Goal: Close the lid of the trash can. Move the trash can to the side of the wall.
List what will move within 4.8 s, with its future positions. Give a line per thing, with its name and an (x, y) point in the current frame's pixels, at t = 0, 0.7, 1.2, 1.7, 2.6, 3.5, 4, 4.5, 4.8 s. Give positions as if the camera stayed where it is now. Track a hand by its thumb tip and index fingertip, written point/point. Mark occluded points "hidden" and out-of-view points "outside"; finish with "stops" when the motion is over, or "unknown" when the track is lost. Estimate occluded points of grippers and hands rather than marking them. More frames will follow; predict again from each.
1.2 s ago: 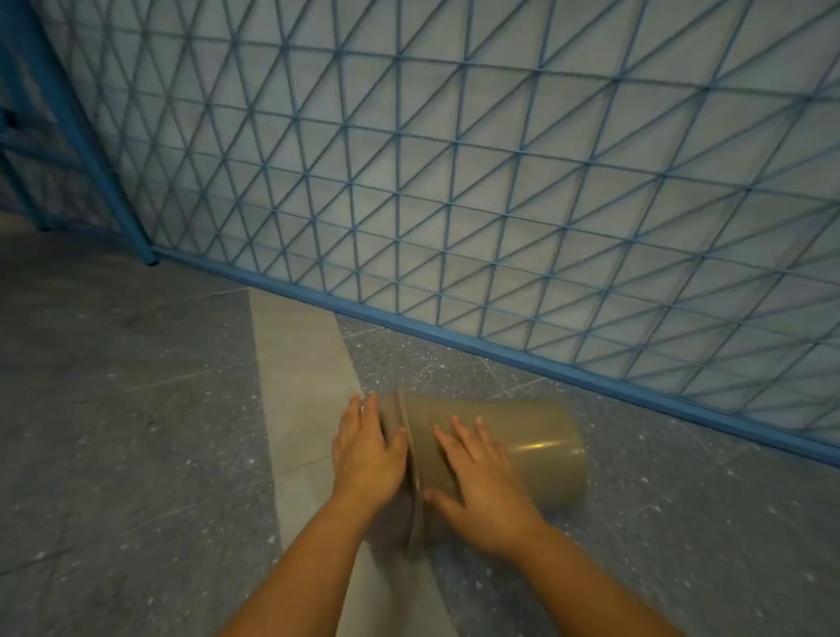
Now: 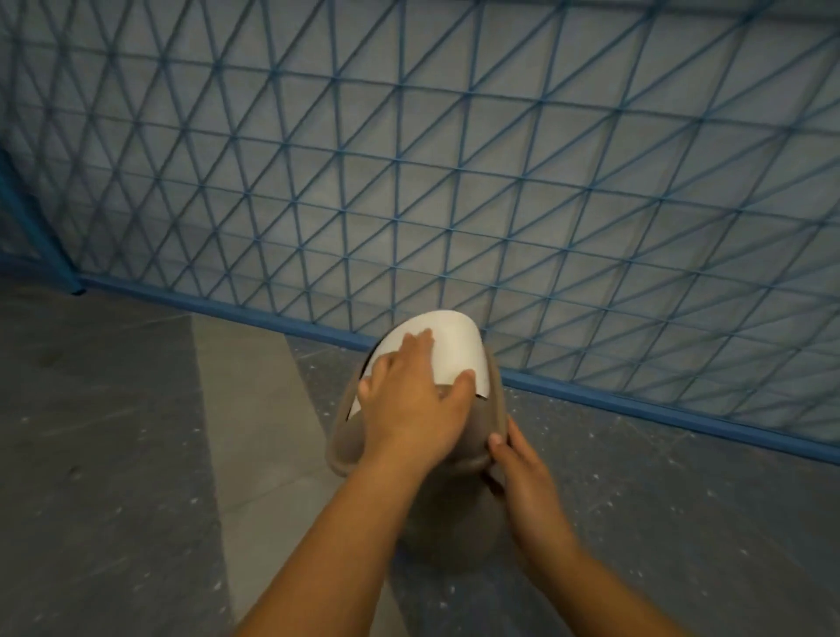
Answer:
brown trash can with white swing lid: (433, 440) (476, 447) (466, 445) (497, 445) (544, 454) (571, 370) stops
left hand: (465, 367)/(425, 322) (459, 350)/(444, 336) (392, 383)/(397, 377) (458, 462)/(454, 464) (462, 447)/(472, 448) (519, 359)/(517, 361) (501, 346)/(502, 347) (516, 362)/(515, 364) (516, 360)/(514, 363)
right hand: (484, 437)/(481, 403) (562, 477)/(534, 466) (488, 490)/(484, 496) (591, 444)/(568, 453) (625, 497)/(629, 482) (644, 383)/(642, 379) (616, 398)/(618, 390) (641, 390)/(644, 382) (640, 390)/(644, 383)

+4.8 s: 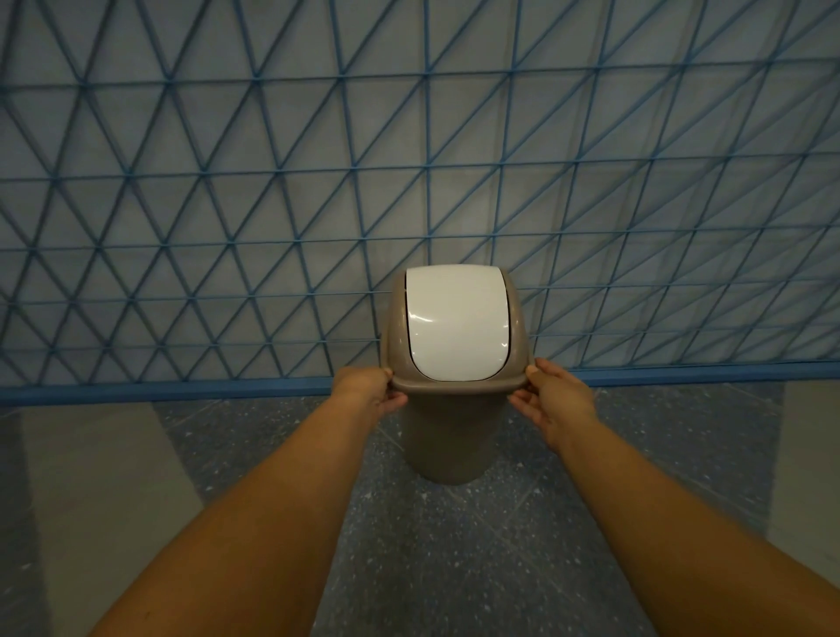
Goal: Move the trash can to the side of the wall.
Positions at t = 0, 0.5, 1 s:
right hand: (527, 371)/(531, 361) (529, 368)/(534, 359) (511, 367)/(510, 350)

